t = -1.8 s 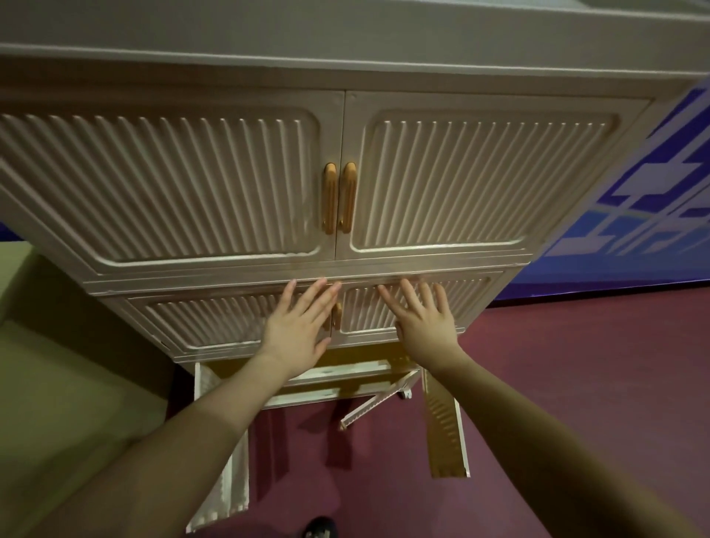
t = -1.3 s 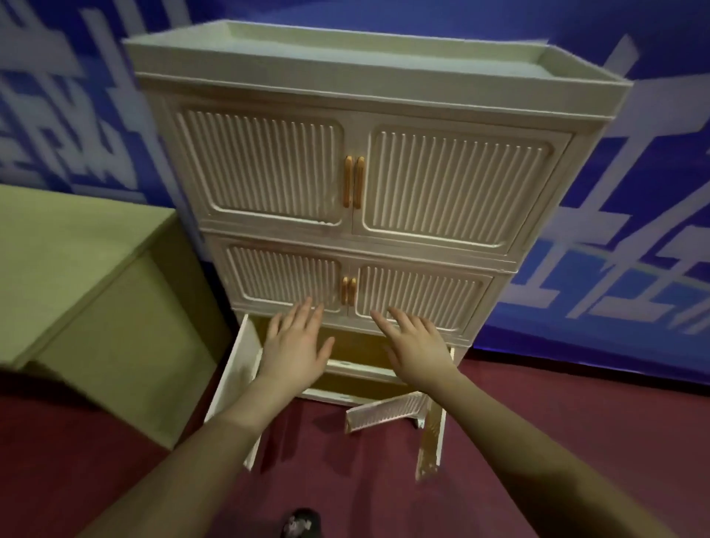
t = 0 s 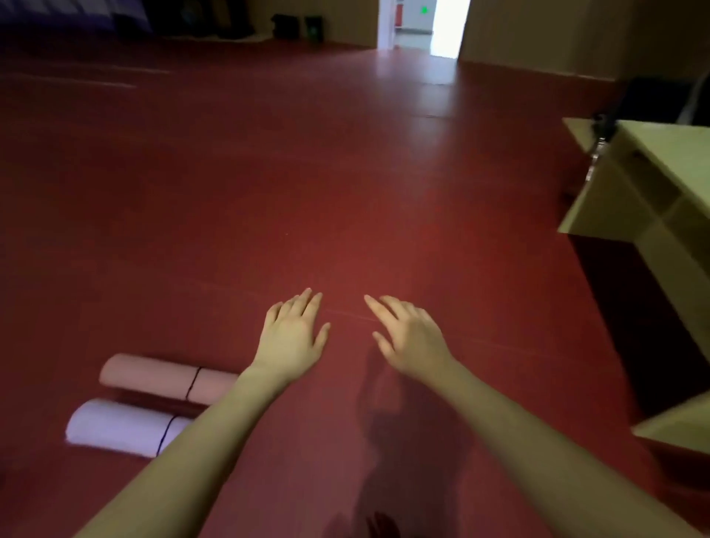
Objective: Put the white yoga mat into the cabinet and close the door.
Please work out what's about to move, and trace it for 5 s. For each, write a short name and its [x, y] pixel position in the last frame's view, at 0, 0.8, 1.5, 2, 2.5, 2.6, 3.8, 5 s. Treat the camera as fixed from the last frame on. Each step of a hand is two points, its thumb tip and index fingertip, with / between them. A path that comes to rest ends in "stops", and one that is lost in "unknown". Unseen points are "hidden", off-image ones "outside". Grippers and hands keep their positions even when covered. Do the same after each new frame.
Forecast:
rolled lavender yoga mat: [155, 433] [155, 433] [155, 433] [155, 433] [155, 433] [155, 433] [191, 478] [196, 472]
left hand: [328, 322]/[316, 293] [153, 229]/[155, 228] [92, 241]/[112, 229] [119, 311]/[142, 298] [169, 399]/[193, 390] [170, 412]/[197, 402] [186, 529]/[220, 507] [178, 489]/[213, 474]
right hand: [376, 336]/[370, 303] [198, 248]/[197, 229] [123, 263]/[139, 244] [134, 335]/[155, 319] [188, 419]/[204, 407] [190, 431]/[206, 420] outside/[221, 535] [182, 522]/[217, 505]

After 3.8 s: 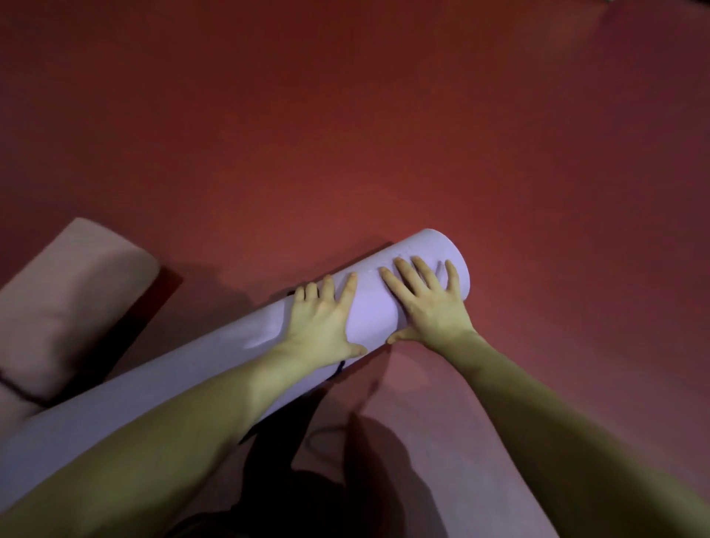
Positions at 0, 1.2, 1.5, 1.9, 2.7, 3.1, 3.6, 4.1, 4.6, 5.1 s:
rolled lavender yoga mat: [272, 349] [275, 305] [258, 185] hidden hidden hidden hidden outside outside outside
left hand: [365, 345]/[353, 266] [295, 348]/[297, 248] [280, 258]/[300, 67] unknown
right hand: [390, 357]/[390, 276] [360, 338]/[356, 251] [397, 266]/[408, 102] unknown

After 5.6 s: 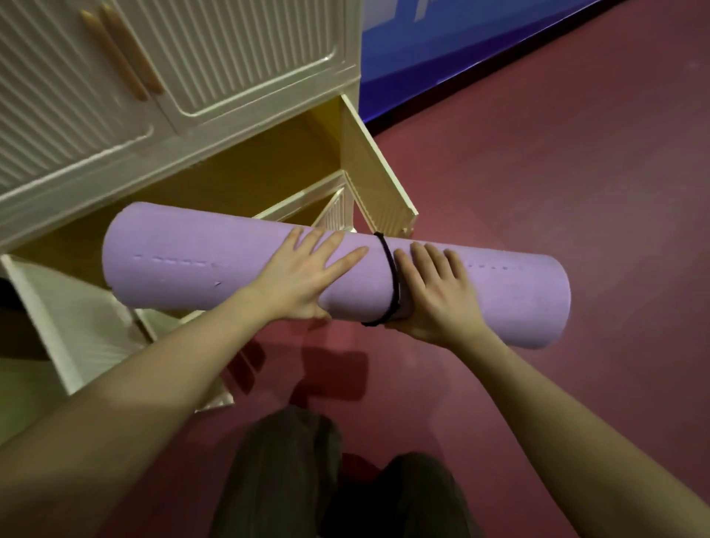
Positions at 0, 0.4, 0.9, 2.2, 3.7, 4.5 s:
rolled lavender yoga mat: [338, 275] [372, 264] [326, 258] [276, 249] [219, 225] [219, 214]
left hand: [322, 322]/[355, 245] [356, 293]/[386, 245] [312, 288]/[328, 234] [257, 276]/[276, 223] [242, 253]/[221, 198] [277, 225]/[258, 172]
right hand: [383, 319]/[407, 255] [401, 300]/[426, 255] [352, 286]/[371, 239] [290, 279]/[314, 234] [301, 243]/[283, 189] [308, 215]/[296, 171]

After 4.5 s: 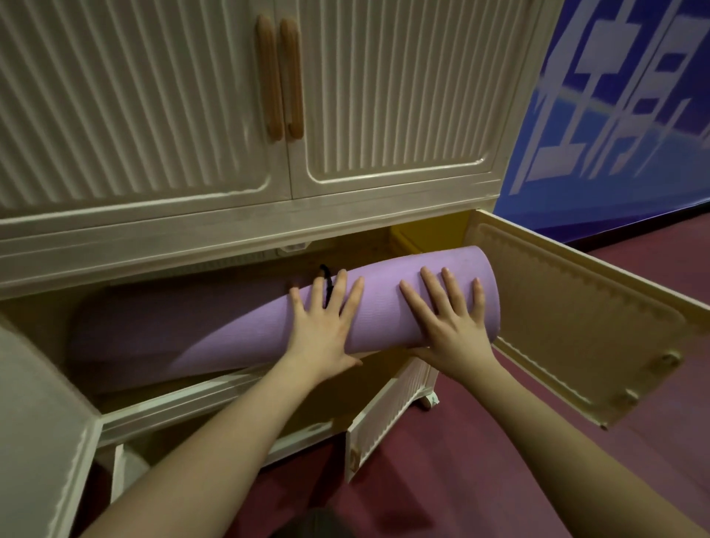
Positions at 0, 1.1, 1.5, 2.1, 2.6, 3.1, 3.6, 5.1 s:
rolled lavender yoga mat: [294, 322] [286, 309] [285, 311] [281, 299] [283, 298] [280, 294] [278, 302] [282, 312]
left hand: [366, 353]/[363, 273] [357, 327]/[346, 280] [312, 328]/[286, 287] [306, 298]/[281, 265] [303, 328]/[287, 300] [317, 321]/[287, 287] [313, 342]/[289, 318] [248, 361]/[213, 337]
right hand: [409, 347]/[410, 282] [395, 325]/[393, 272] [398, 325]/[401, 292] [375, 298]/[386, 279] [375, 304]/[384, 289] [382, 303]/[390, 299] [326, 321]/[334, 309] [308, 332]/[326, 308]

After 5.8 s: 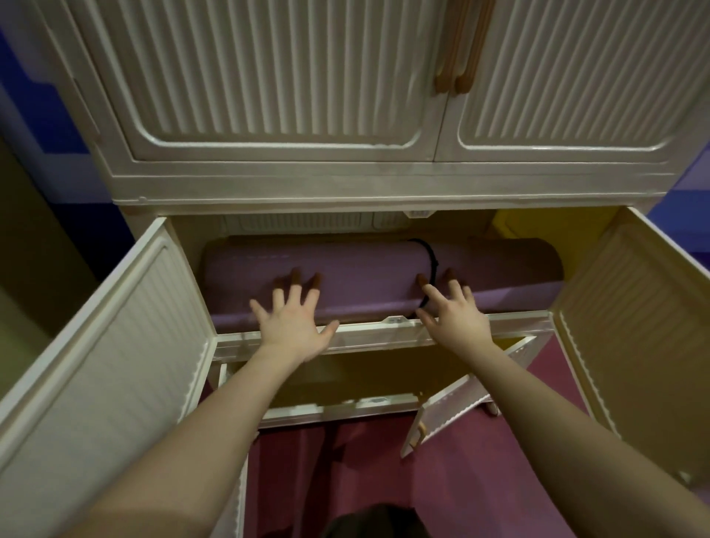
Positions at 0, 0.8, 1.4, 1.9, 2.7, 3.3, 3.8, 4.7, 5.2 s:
rolled lavender yoga mat: [383, 277] [434, 311] [434, 311] [434, 311] [434, 311] [434, 311] [434, 311] hidden hidden
ribbed cream cabinet door: [105, 377] [105, 377] [179, 359] [292, 316] [300, 275] [283, 271] stops
ribbed cream cabinet door: [643, 344] [643, 344] [643, 344] [643, 344] [643, 344] [641, 360] [590, 338] [502, 272] [507, 272]
left hand: [339, 316]/[317, 281] [288, 393]/[260, 330] outside/[57, 470] [388, 369]/[396, 294] [355, 284]/[348, 226] [646, 382]/[629, 291] [707, 446]/[669, 337] [427, 276]/[433, 220] [444, 401]/[441, 361]
right hand: [417, 307]/[423, 278] [368, 360]/[365, 311] outside/[160, 489] [416, 433]/[422, 334] [413, 298]/[422, 241] outside [673, 419]/[666, 348] [438, 301]/[440, 251] [458, 437]/[447, 404]

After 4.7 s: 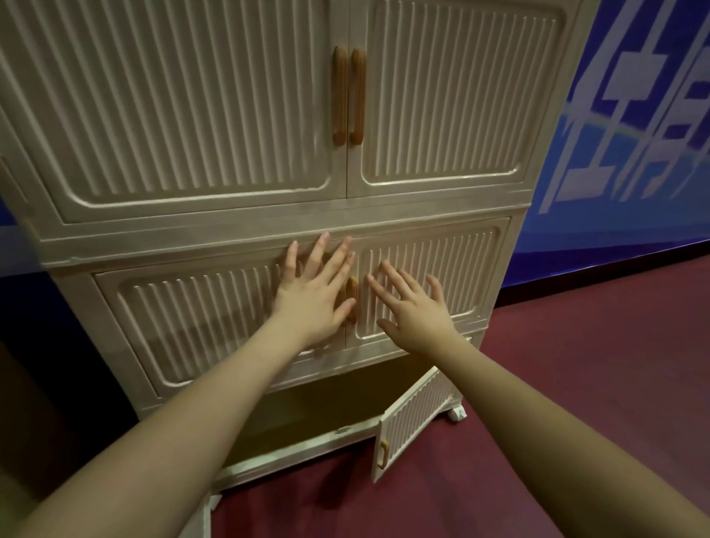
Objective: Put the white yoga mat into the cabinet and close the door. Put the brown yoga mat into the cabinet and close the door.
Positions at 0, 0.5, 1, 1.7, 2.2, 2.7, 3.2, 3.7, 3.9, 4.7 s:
ribbed cream cabinet door: [419, 416] [422, 409] [449, 425] [496, 420] [502, 409] [488, 395] [488, 395] [488, 395] [488, 395] hidden
left hand: [359, 294]/[356, 245] [392, 405]/[388, 371] [428, 446]/[444, 417] [527, 452]/[559, 424] [539, 406]/[529, 363] unknown
right hand: [374, 315]/[369, 271] [412, 439]/[402, 413] [458, 452]/[445, 413] [571, 505]/[569, 471] [594, 489]/[580, 434] outside/[674, 79] unknown

